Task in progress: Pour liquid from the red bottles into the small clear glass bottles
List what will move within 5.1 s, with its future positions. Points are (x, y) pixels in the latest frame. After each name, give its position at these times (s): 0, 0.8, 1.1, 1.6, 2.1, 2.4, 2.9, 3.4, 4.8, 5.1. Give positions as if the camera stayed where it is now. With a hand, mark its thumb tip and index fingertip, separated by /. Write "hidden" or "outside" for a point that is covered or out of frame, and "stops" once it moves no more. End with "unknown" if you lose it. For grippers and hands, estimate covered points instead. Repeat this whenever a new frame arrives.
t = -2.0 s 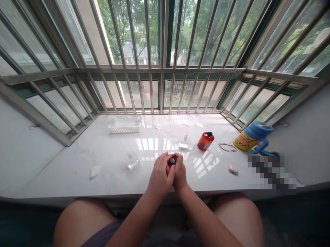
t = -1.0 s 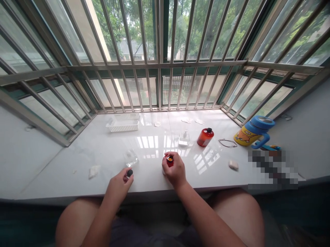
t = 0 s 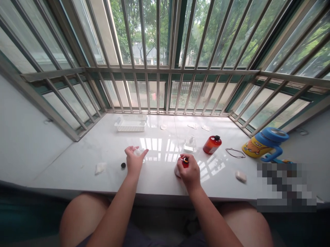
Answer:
red bottle: (183, 165) (194, 168) stops
square clear glass bottle: (138, 153) (158, 162) (158, 163) (158, 165) stops
small translucent white cap: (137, 150) (157, 156) (157, 157) stops
left hand: (147, 149)/(134, 148) (162, 157)/(158, 159) (163, 158)/(159, 159) (164, 159)/(156, 159) (162, 158)/(162, 158) (161, 158)/(161, 157) (162, 159)/(161, 156) (162, 160)/(164, 158) (163, 160)/(157, 157) (163, 160)/(158, 157)
right hand: (180, 159)/(182, 158) (193, 161)/(195, 159) stops

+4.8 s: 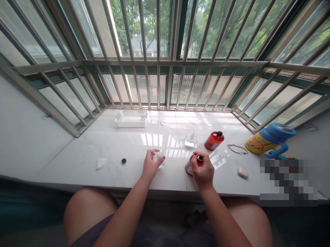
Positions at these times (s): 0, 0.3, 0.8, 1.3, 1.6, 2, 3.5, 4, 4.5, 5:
red bottle: (196, 164) (196, 164) (196, 164) (196, 163) (196, 163) (196, 164) (185, 161) (182, 161) stops
square clear glass bottle: (160, 162) (160, 162) (160, 162) (160, 163) (160, 163) (160, 163) (159, 160) (161, 173) (186, 190) (206, 170)
small translucent white cap: (159, 155) (159, 155) (159, 155) (158, 154) (159, 152) (148, 153) (109, 164) stops
left hand: (163, 156)/(157, 153) (164, 156)/(158, 153) (164, 156)/(157, 153) (162, 156)/(158, 156) (163, 154)/(160, 152) (152, 156)/(149, 150) (163, 168)/(160, 152) (165, 187)/(159, 161) (190, 219)/(190, 171) (189, 173)/(179, 150)
right hand: (195, 157)/(196, 155) (195, 157)/(195, 155) (195, 157)/(196, 155) (195, 157)/(196, 156) (195, 157)/(196, 155) (195, 157)/(195, 155) (180, 156)/(183, 153) (185, 167)/(187, 158) (210, 188)/(180, 169) (229, 180)/(209, 158)

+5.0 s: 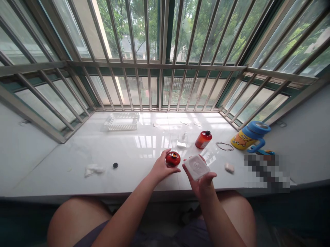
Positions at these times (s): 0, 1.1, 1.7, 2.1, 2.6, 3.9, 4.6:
red bottle: (173, 160) (165, 174) stops
square clear glass bottle: (196, 168) (184, 168) stops
left hand: (181, 172)/(171, 151) (173, 189)/(169, 165) (172, 188)/(169, 166) stops
right hand: (216, 176)/(199, 157) (187, 176)/(187, 158) (181, 176)/(187, 157) (181, 175)/(186, 156) (180, 176)/(186, 156) stops

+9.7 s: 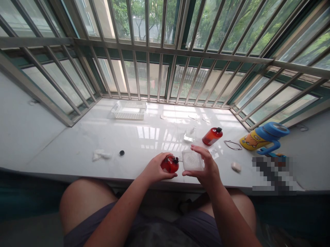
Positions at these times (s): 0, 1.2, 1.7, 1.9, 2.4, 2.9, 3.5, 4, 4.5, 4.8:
square clear glass bottle: (192, 161) (192, 161) (191, 160) (192, 160) (192, 159) (192, 158) (191, 158) (190, 158) (187, 158) (185, 158)
right hand: (183, 173)/(195, 149) (183, 173)/(193, 149) (183, 173)/(192, 148) (184, 172)/(193, 147) (184, 172)/(192, 147) (185, 173)/(192, 146) (185, 172)/(189, 146) (185, 171)/(187, 146) (183, 172)/(181, 149) (183, 172)/(180, 149)

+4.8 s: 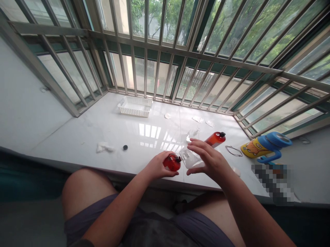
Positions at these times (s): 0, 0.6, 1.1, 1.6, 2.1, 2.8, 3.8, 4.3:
red bottle: (172, 162) (172, 162) (171, 162) (166, 160) (167, 153) stops
small black cap: (125, 148) (125, 148) (125, 148) (125, 148) (125, 148) (131, 145) (158, 146) (178, 147)
square clear glass bottle: (191, 157) (189, 156) (189, 156) (182, 161) (183, 159) stops
left hand: (178, 176)/(176, 155) (178, 176)/(176, 155) (178, 176)/(175, 155) (172, 171)/(168, 152) (169, 169)/(163, 143) (136, 145)/(134, 144) (171, 160)/(170, 142) (174, 158)/(170, 146)
right hand: (187, 170)/(187, 148) (186, 170)/(184, 147) (184, 170)/(186, 146) (182, 166)/(187, 152) (182, 163)/(188, 151) (192, 163)/(201, 155) (168, 149)/(165, 147) (177, 154)/(177, 151)

